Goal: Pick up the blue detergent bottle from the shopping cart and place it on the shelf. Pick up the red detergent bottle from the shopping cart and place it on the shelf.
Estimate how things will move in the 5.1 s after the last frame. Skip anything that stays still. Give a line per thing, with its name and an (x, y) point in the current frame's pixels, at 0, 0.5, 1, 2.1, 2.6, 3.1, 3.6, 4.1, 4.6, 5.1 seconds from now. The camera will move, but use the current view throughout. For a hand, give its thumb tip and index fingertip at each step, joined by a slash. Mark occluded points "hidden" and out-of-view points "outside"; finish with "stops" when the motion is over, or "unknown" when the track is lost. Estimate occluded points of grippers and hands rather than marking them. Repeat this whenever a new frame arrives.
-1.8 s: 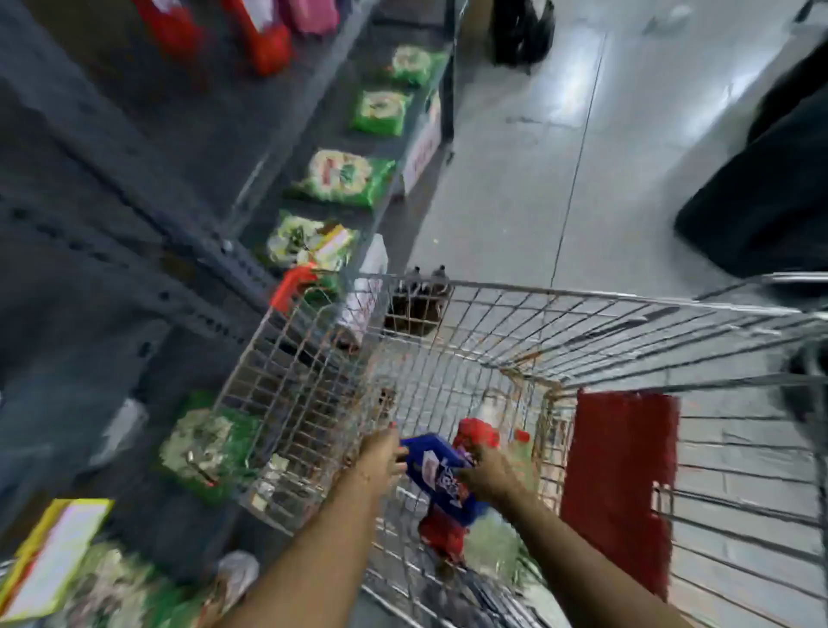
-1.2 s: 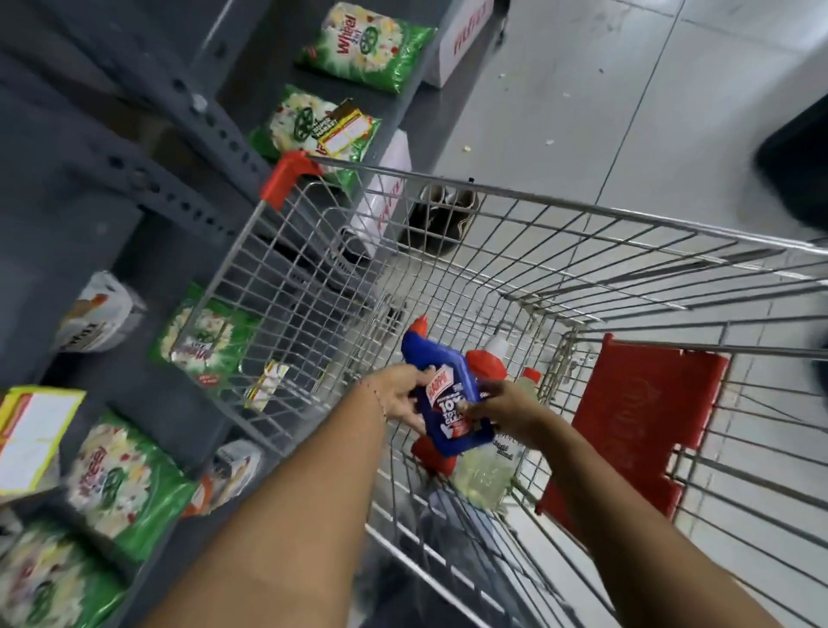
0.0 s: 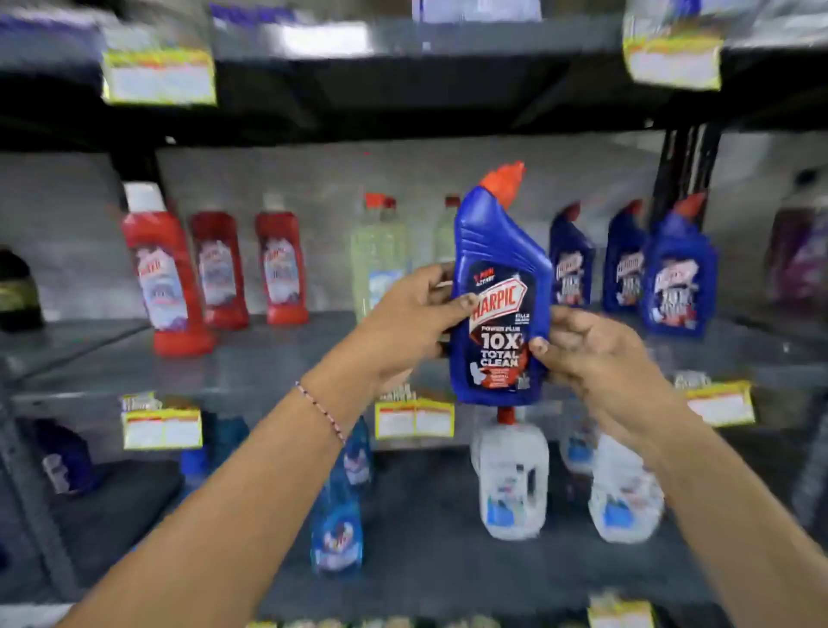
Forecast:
blue Harpic toilet cleaner bottle: (499, 308) (518, 265) (599, 306) (579, 277) stops
red Harpic bathroom cleaner bottle: outside outside outside outside outside outside outside outside (688, 266) (400, 275)
left hand: (475, 301)/(483, 279) (505, 259)/(499, 235) (599, 323)/(584, 297) (689, 383)/(679, 353) outside outside outside outside (680, 281)/(682, 264) (386, 290)/(393, 274)
right hand: (531, 349)/(522, 318) (546, 289)/(530, 262) (615, 331)/(608, 303) (786, 428)/(772, 404) outside outside outside outside (723, 283)/(708, 265) (388, 356)/(406, 271)

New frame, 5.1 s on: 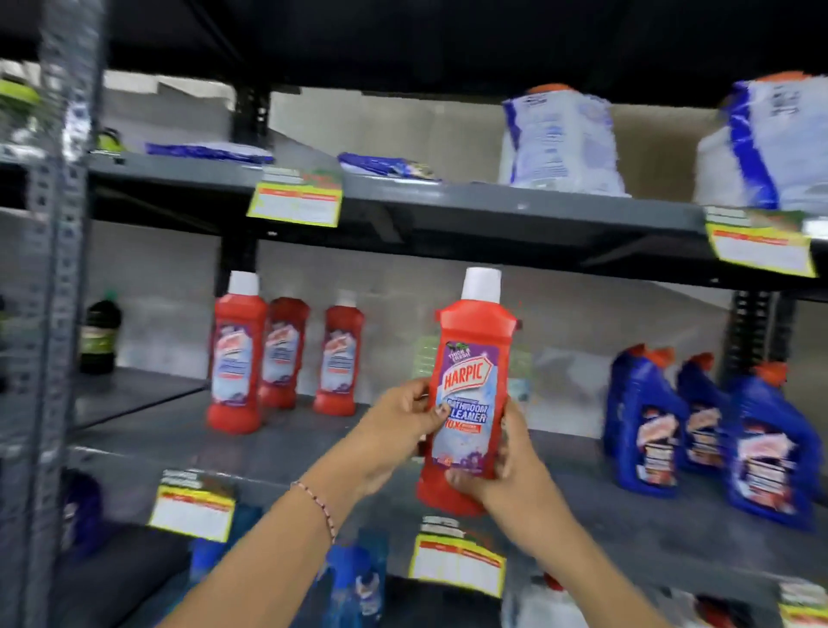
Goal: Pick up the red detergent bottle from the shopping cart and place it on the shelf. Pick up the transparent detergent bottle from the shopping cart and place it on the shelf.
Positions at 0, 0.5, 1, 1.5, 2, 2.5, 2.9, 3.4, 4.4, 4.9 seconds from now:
red Harpic bathroom cleaner bottle: (467, 399) (308, 378) (307, 359) stops
transparent liquid bleach bottle: hidden hidden hidden hidden hidden hidden hidden hidden (825, 508) (604, 412)
left hand: (451, 412)/(460, 396) (290, 397)/(302, 380) (293, 408)/(298, 390) (321, 410)/(314, 392) outside unknown
right hand: (443, 486)/(473, 396) (288, 442)/(308, 398) (287, 416)/(300, 396) (382, 441)/(395, 425) outside unknown

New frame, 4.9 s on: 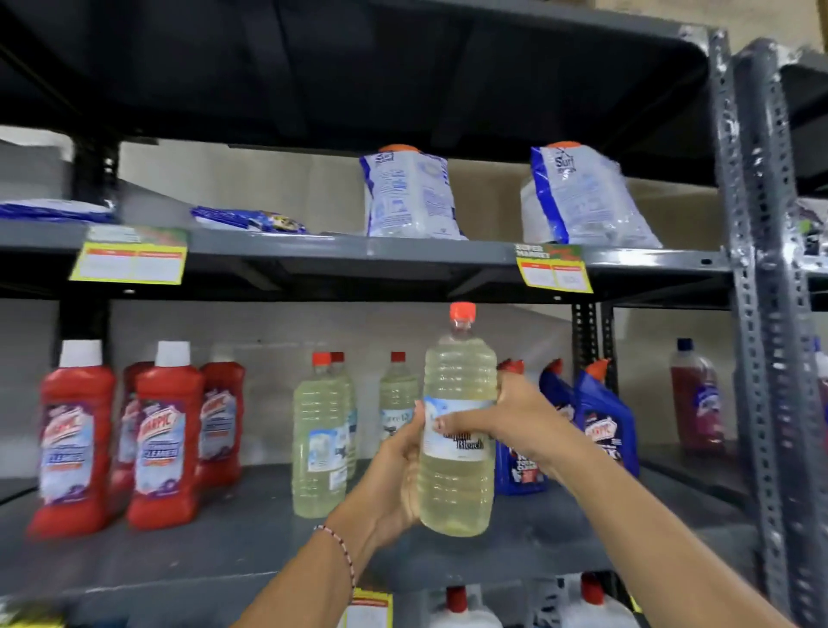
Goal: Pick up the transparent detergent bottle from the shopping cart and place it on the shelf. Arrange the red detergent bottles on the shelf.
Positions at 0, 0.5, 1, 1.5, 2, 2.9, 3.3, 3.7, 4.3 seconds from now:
red Harpic bathroom cleaner bottle: (164, 443) (164, 443) (164, 443) (164, 443) (164, 443) (164, 443) (137, 450) (173, 435) (186, 436)
transparent liquid bleach bottle: (458, 427) (420, 445) (410, 435) (410, 435) (402, 435) stops
red Harpic bathroom cleaner bottle: (72, 447) (72, 447) (72, 447) (72, 447) (72, 447) (72, 447) (69, 456) (99, 438) (99, 439)
left hand: (428, 405)/(468, 426) (404, 470)/(412, 441) (358, 463)/(294, 439) (357, 490)/(319, 457) (358, 493)/(329, 452) (227, 477)/(209, 462) (63, 504)/(69, 487) (89, 488)/(92, 476) (93, 486)/(92, 477)
right hand: (439, 429)/(443, 399) (405, 461)/(421, 420) (394, 504)/(408, 474) (388, 504)/(397, 477) (381, 508)/(394, 476) (334, 485)/(338, 484) (126, 543)/(169, 500) (154, 516)/(175, 488) (155, 514)/(170, 484)

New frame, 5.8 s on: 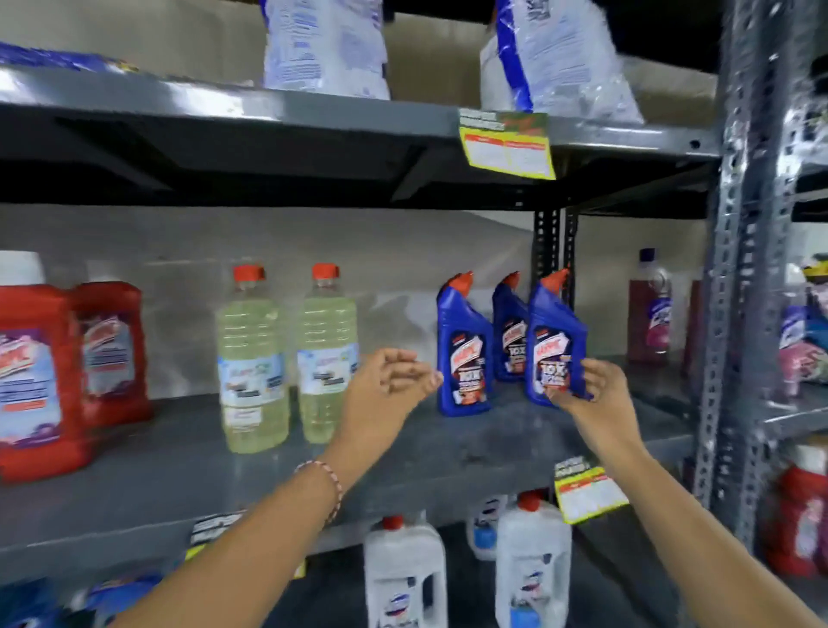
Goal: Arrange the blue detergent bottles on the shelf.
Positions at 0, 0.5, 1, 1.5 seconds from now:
blue Harpic toilet cleaner bottle: (464, 352) (459, 354) (479, 352) (482, 350)
blue Harpic toilet cleaner bottle: (555, 346) (564, 345) (559, 343) (573, 343)
left hand: (435, 383)/(415, 363) (488, 396)/(466, 376) (515, 394)/(490, 375) (514, 398)/(488, 379)
right hand: (544, 395)/(575, 368) (560, 390)/(548, 374) (556, 387)/(542, 370) (575, 348)/(550, 352)

